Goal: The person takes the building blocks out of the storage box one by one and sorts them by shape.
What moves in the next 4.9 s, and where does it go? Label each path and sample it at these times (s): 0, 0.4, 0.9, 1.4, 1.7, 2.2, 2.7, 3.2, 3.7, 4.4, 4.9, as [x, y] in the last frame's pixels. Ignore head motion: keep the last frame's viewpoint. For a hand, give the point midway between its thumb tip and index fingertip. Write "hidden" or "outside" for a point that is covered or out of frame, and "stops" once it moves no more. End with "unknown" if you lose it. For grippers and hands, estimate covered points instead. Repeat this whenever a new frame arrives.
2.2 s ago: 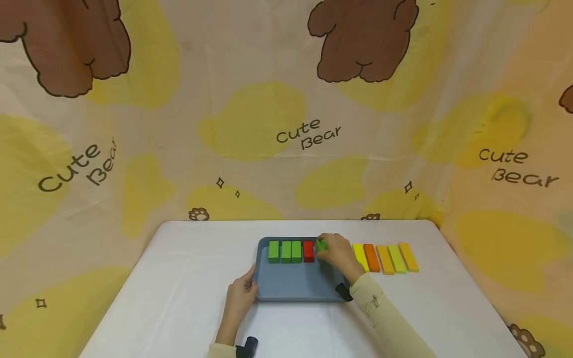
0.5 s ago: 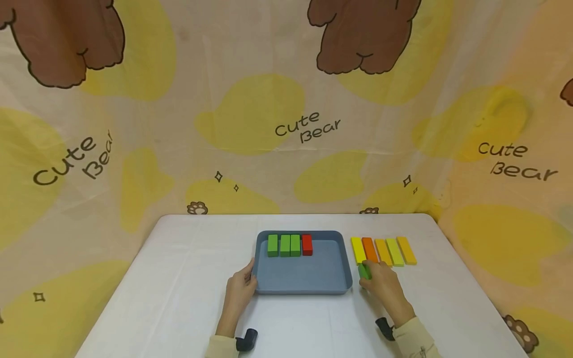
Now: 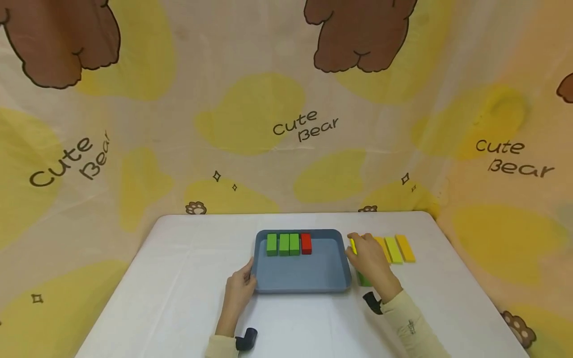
red rectangular block: [306, 244] [306, 244] [306, 244] [301, 242] [300, 242] [301, 240] [301, 240] [305, 239] [337, 248] [377, 271] [376, 270]
right hand: [346, 244] [319, 233] [300, 238] [296, 239] [296, 242] [298, 245] [297, 246] [300, 243] [331, 249] [372, 271] [370, 272]

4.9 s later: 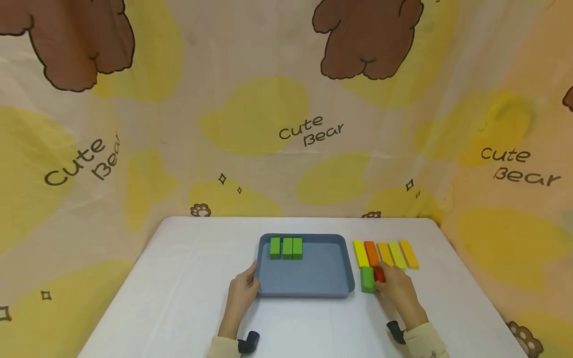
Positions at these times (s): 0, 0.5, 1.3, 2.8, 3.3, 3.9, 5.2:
green rectangular block: [297, 248] [297, 248] [297, 248] [295, 245] [297, 244] [314, 247] [390, 268]
right hand: [374, 277] [369, 262] [306, 243] [292, 249] [294, 250] [308, 249] [385, 269]

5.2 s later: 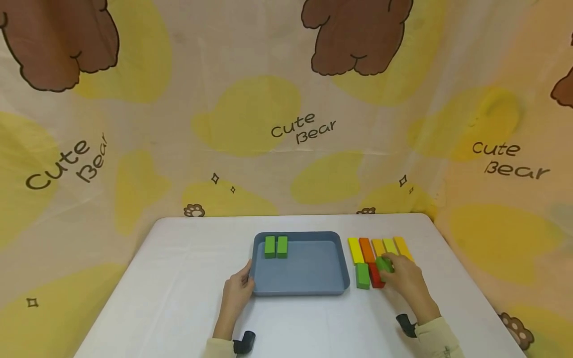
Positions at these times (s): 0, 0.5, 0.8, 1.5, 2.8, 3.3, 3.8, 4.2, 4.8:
right hand: [380, 266] [382, 272] [382, 271] [378, 264] [282, 244] [278, 244] [277, 245] [278, 248] [279, 249]

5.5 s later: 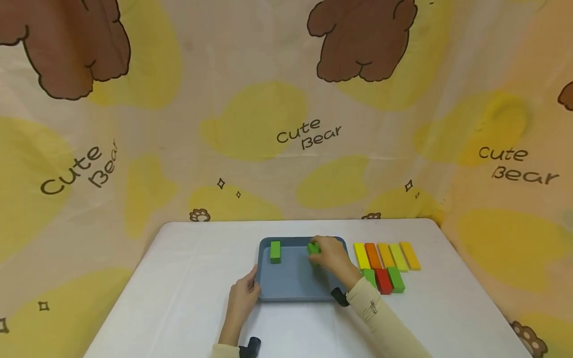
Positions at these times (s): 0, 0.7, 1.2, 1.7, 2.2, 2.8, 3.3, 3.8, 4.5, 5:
green rectangular block: [313, 250] [374, 260] [404, 267] [411, 278] [407, 276] [407, 276] stops
right hand: [308, 250] [370, 259] [400, 266] [408, 276] [403, 275] [403, 275] [401, 269] [359, 257] [305, 247] [286, 247]

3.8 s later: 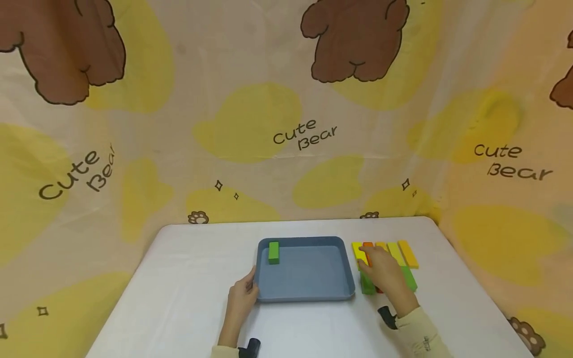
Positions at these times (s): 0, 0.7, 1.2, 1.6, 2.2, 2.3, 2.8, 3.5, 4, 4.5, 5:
green rectangular block: [274, 253] [274, 253] [274, 253] [274, 253] [271, 252] [270, 252] [270, 252] [275, 250] [305, 246] [371, 257] [420, 269]
right hand: [357, 257] [303, 247] [284, 247] [270, 250] [266, 254] [265, 254] [265, 255] [269, 256] [299, 249] [365, 255] [415, 267]

